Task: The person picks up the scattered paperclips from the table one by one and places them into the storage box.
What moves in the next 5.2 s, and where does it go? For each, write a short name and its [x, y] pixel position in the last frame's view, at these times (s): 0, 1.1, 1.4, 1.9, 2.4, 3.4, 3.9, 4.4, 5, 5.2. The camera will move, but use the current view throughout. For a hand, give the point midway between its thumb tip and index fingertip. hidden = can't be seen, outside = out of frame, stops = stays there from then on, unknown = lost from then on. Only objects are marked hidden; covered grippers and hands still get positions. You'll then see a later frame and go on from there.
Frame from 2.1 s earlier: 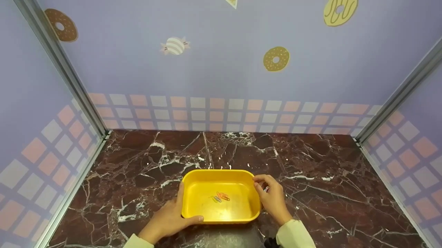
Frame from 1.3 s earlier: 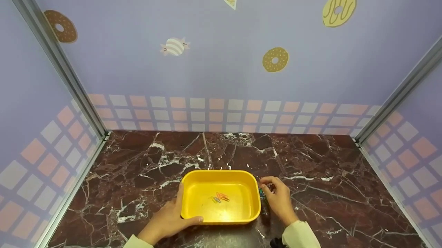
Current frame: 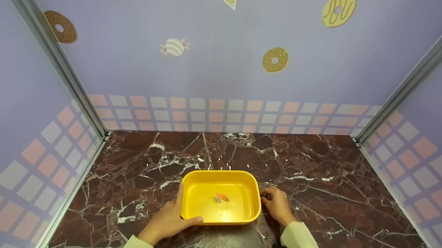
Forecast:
pale paperclip: hidden hidden hidden [264, 192] [264, 191] [255, 188] [250, 187] [245, 187] [240, 188] [239, 188]
right hand: [257, 194] [258, 195] [259, 194] [262, 190] [262, 188] [253, 185] [248, 184] [243, 185] [238, 186] [236, 187]

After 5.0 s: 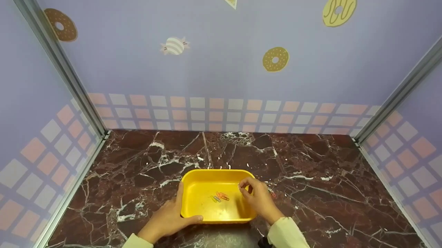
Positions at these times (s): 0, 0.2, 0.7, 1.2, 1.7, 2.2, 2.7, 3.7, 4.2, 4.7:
pale paperclip: [240, 187] [238, 187] [234, 189] [230, 191] [225, 195] [223, 198] [222, 199] stops
right hand: [238, 185] [236, 185] [232, 187] [229, 189] [225, 192] [223, 194] [222, 195] [227, 190] [232, 187] [236, 184]

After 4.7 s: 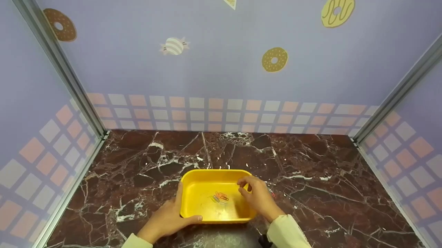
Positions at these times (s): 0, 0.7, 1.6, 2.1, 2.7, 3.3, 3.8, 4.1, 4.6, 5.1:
right hand: [236, 184] [241, 180] [249, 180] [252, 182] [259, 181] [264, 181] [265, 185] [266, 188] [269, 190] [270, 191]

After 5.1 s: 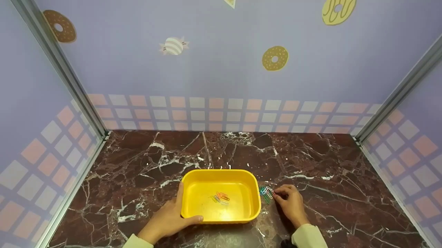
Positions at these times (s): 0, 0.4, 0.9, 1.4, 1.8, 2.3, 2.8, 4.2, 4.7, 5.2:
pink-red paperclip: [274, 196] [274, 195] [272, 194] [272, 196] [272, 195] [273, 194] [273, 192] [271, 194] [268, 191] [264, 187]
right hand: [271, 190] [272, 193] [271, 192] [272, 195] [271, 194] [271, 191] [272, 190] [270, 191] [268, 187] [263, 184]

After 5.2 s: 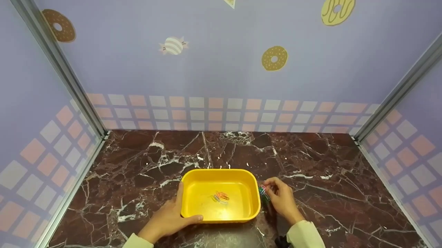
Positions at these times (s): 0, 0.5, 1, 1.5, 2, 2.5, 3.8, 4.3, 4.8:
pink-red paperclip: [263, 186] [261, 188] [257, 187] [249, 187] [241, 187] [234, 189] [225, 191] stops
right hand: [262, 184] [257, 184] [254, 184] [245, 184] [237, 185] [231, 186] [252, 177] [264, 178] [268, 182]

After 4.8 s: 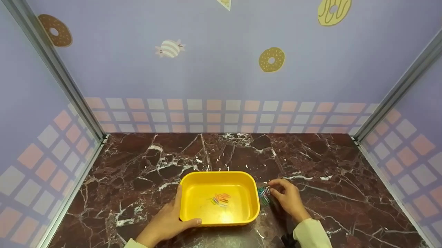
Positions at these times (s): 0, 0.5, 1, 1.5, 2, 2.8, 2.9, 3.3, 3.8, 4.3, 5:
white paperclip: [267, 192] [267, 192] [265, 193] [265, 192] [265, 192] [264, 190] [263, 189] [260, 186] [257, 185] [253, 185] [247, 185]
right hand: [267, 184] [264, 188] [261, 188] [262, 190] [262, 189] [261, 186] [261, 186] [258, 183] [254, 182] [250, 182] [245, 183]

